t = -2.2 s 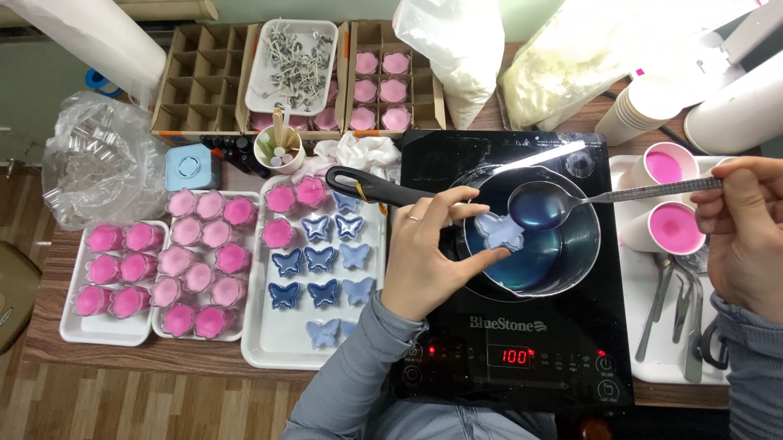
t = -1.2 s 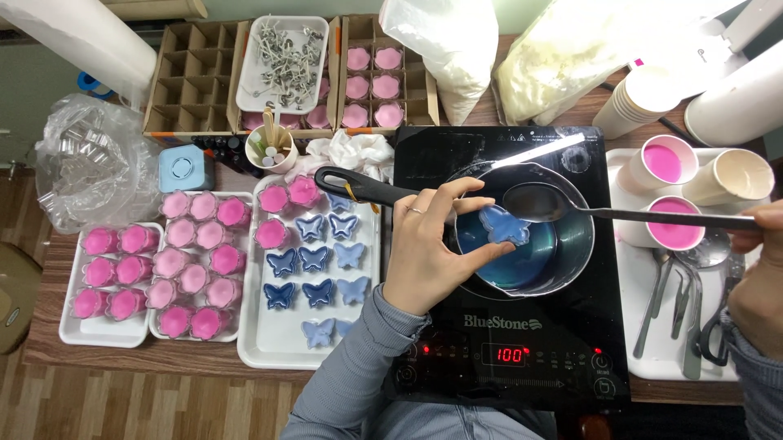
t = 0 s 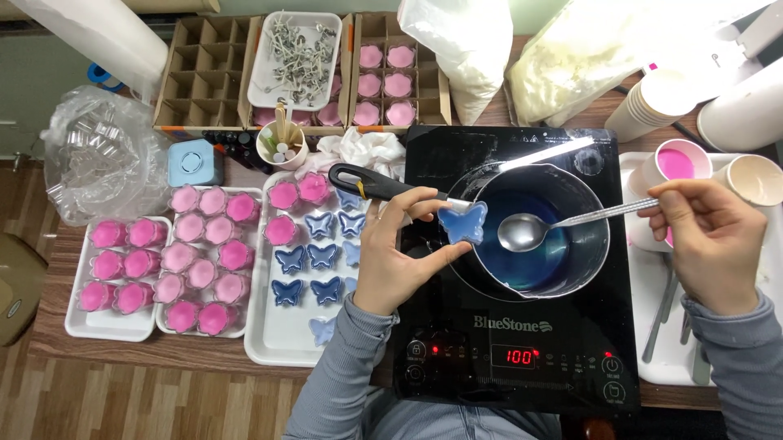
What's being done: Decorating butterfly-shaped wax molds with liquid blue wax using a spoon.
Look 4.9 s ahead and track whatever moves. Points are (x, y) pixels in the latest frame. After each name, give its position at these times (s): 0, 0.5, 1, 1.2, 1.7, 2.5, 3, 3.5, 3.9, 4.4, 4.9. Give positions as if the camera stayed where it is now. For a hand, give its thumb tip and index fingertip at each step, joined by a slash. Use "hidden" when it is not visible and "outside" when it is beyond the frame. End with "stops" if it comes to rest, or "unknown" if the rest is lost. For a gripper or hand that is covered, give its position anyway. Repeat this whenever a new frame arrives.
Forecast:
metal spoon: (573, 221) (564, 240) (549, 246) (551, 242) (574, 222) (615, 195) (605, 195) (614, 212) (636, 176) (575, 212) (554, 245)
blue butterfly mold: (464, 224) (468, 218) (470, 217) (469, 215) (469, 221) (496, 229) (507, 231) (505, 232) (502, 231) (479, 226) (477, 222)
left hand: (465, 247)/(433, 191) (472, 242)/(439, 190) (475, 243)/(443, 190) (474, 243)/(442, 190) (474, 246)/(441, 194) (501, 255)/(467, 196) (515, 254)/(481, 194) (511, 254)/(477, 195) (506, 258)/(471, 196) (483, 253)/(448, 198) (482, 248)/(447, 195)
right hand: (665, 194)/(656, 197) (637, 209)/(629, 205) (626, 223)/(616, 217) (634, 220)/(626, 217) (673, 199)/(664, 203) (751, 155)/(735, 165) (763, 167)/(739, 178) outside/(759, 216) outside/(763, 166) (657, 186)/(651, 188) (625, 216)/(617, 211)

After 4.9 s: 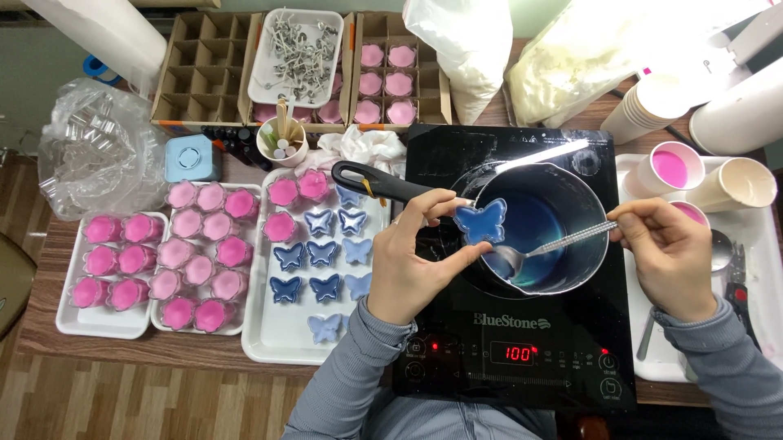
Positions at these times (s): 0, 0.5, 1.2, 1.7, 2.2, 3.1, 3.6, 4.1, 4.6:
metal spoon: (553, 246) (583, 220) (601, 192) (591, 194) (598, 198) (593, 200) (557, 214) stops
blue butterfly mold: (481, 221) (482, 222) (497, 230) (493, 230) (495, 230) (493, 226) (489, 228) (490, 230) (491, 242)
left hand: (486, 248)/(451, 194) (488, 247)/(455, 195) (502, 252)/(473, 198) (501, 251)/(475, 204) (502, 252)/(477, 203) (498, 252)/(473, 203) (494, 253)/(468, 204) (495, 255)/(470, 205) (494, 268)/(470, 216)
right hand: (622, 218)/(615, 213) (679, 195)/(669, 198) (739, 147)/(722, 150) (729, 148)/(714, 155) (761, 171)/(730, 182) (699, 169)/(689, 173) (624, 193)/(616, 187) (630, 205)/(635, 189) (517, 276)/(529, 199)

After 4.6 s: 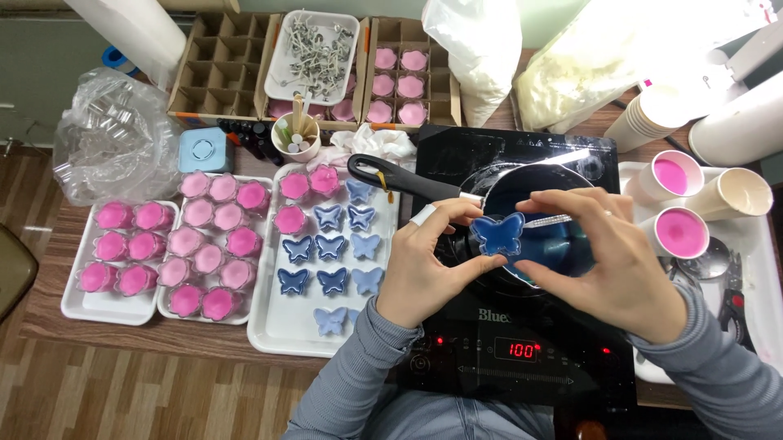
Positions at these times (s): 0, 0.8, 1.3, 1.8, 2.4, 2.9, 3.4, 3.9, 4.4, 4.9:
blue butterfly mold: (498, 235) (428, 265) (338, 287) (289, 296) (279, 303) (284, 305) (287, 302) (287, 305) hidden hidden
left hand: (500, 260)/(478, 210) (427, 298)/(399, 243) (337, 322)/(302, 272) (283, 331)/(252, 285) (247, 316)/(244, 291) (252, 312)/(250, 290) (252, 312)/(254, 289) (257, 311)/(257, 290) (318, 337)/(299, 298) (321, 326)/(308, 301)
right hand: (522, 268)/(536, 194) (442, 293)/(446, 219) (348, 313)/(339, 252) (300, 321)/(286, 269) (285, 325)/(273, 282) (285, 323)/(277, 284) (290, 321)/(283, 283) (289, 323)/(283, 285) (328, 323)/(322, 290) (331, 327)/(321, 292)

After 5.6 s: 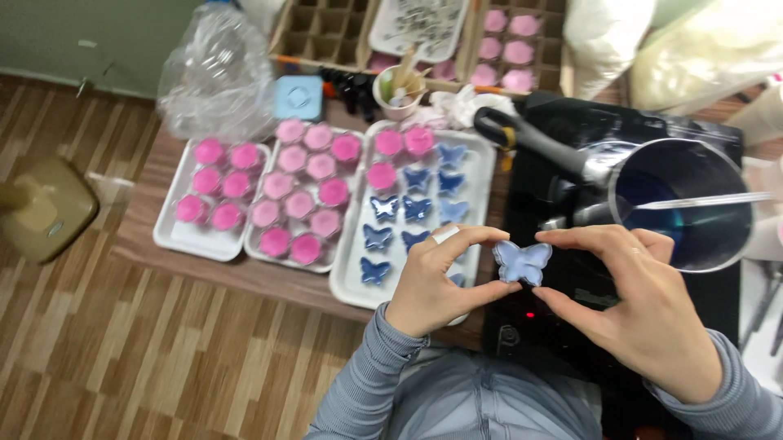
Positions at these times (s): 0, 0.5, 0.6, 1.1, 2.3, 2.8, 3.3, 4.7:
metal spoon: (688, 203) (688, 203) (688, 203) (668, 202) (714, 214) (677, 239) (673, 225) (739, 184)
blue butterfly mold: (522, 263) (609, 215) (615, 206) (652, 167) (672, 145) (689, 140) (657, 140) (697, 159)
saucepan with black handle: (677, 205) (677, 205) (677, 205) (677, 205) (654, 216) (661, 215) (668, 203) (688, 185)
left hand: (511, 287)/(501, 237) (572, 248)/(560, 204) (576, 239)/(565, 197) (602, 210)/(594, 165) (617, 196)/(607, 146) (627, 196)/(622, 145) (606, 192)/(596, 144) (654, 206)/(639, 158)
right hand: (542, 292)/(555, 234) (754, 210)/(779, 197) (774, 200)/outside (745, 198)/(746, 191) outside (760, 221)/(747, 214) (771, 221)/(760, 220) outside

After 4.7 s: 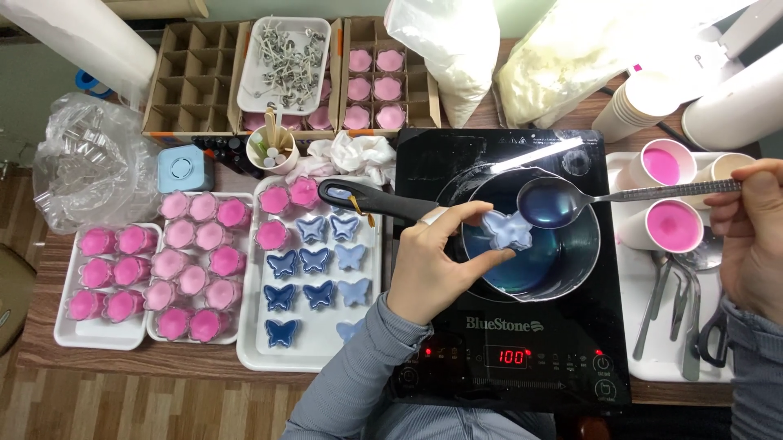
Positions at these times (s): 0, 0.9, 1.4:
right hand: (756, 186)/(731, 196) (756, 193)/(728, 199) (773, 200)/(744, 204)

